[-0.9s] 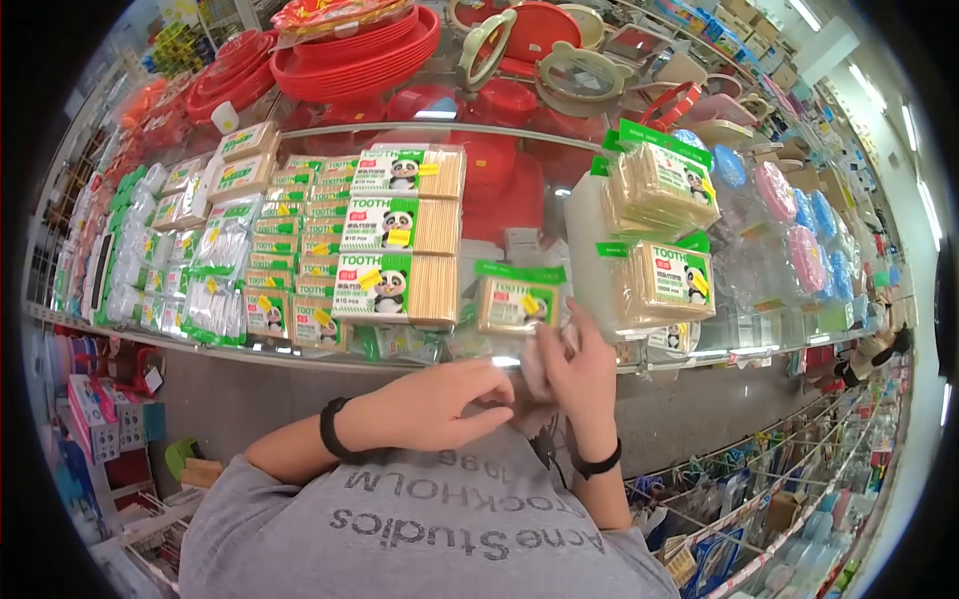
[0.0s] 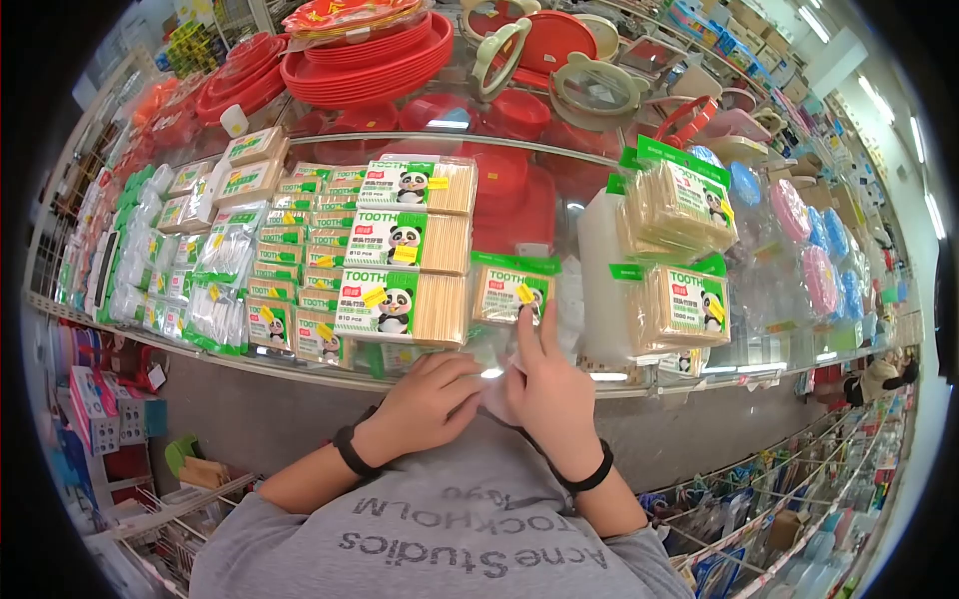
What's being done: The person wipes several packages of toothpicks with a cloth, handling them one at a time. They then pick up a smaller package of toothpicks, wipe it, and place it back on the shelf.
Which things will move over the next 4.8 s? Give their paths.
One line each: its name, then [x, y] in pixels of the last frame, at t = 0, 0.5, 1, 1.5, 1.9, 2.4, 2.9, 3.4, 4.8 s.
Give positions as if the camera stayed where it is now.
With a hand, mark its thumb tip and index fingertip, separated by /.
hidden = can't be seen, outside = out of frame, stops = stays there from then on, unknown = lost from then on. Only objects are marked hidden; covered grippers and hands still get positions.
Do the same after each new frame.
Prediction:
small toothpick pack with green header: [514, 292] [513, 288] [518, 308] [514, 317] [515, 316] [515, 324] [514, 321] [520, 330] [516, 264]
pale pink cloth: [499, 386] [506, 388] [524, 402] [523, 400] [520, 391] [526, 389] [526, 396] [535, 413] [504, 385]
right hand: [517, 367]/[531, 312] [519, 354]/[537, 306] [539, 371]/[542, 339] [539, 378]/[539, 352] [537, 362]/[542, 353] [529, 343]/[548, 301] [544, 359]/[561, 348] [552, 376]/[597, 332] [515, 350]/[519, 305]

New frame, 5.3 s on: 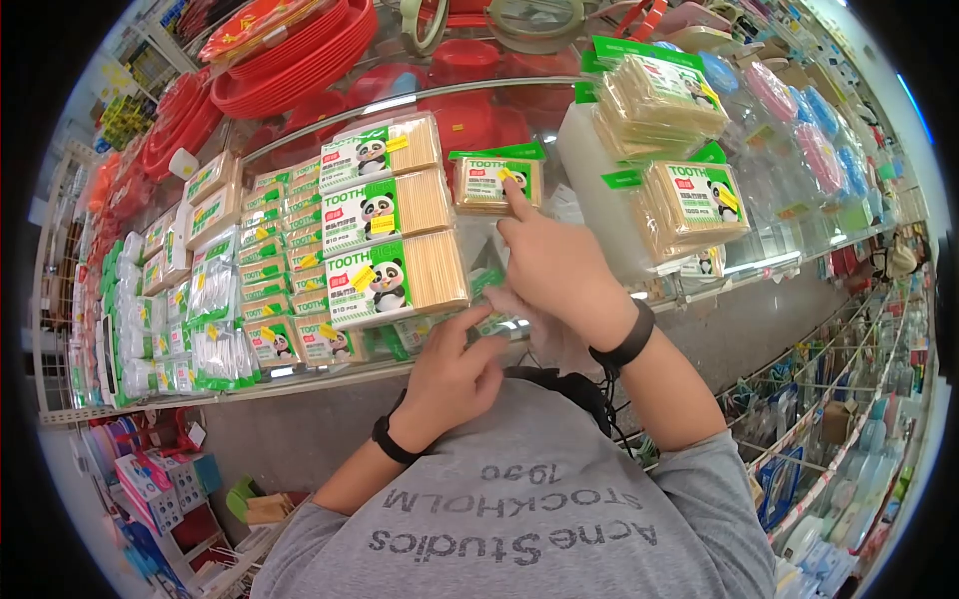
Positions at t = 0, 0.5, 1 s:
small toothpick pack with green header: [496, 180] [492, 165] [491, 158]
pale pink cloth: [551, 335] [565, 320] [566, 316]
right hand: [516, 257]/[521, 239] [522, 226]/[519, 214] [521, 214]/[518, 199]

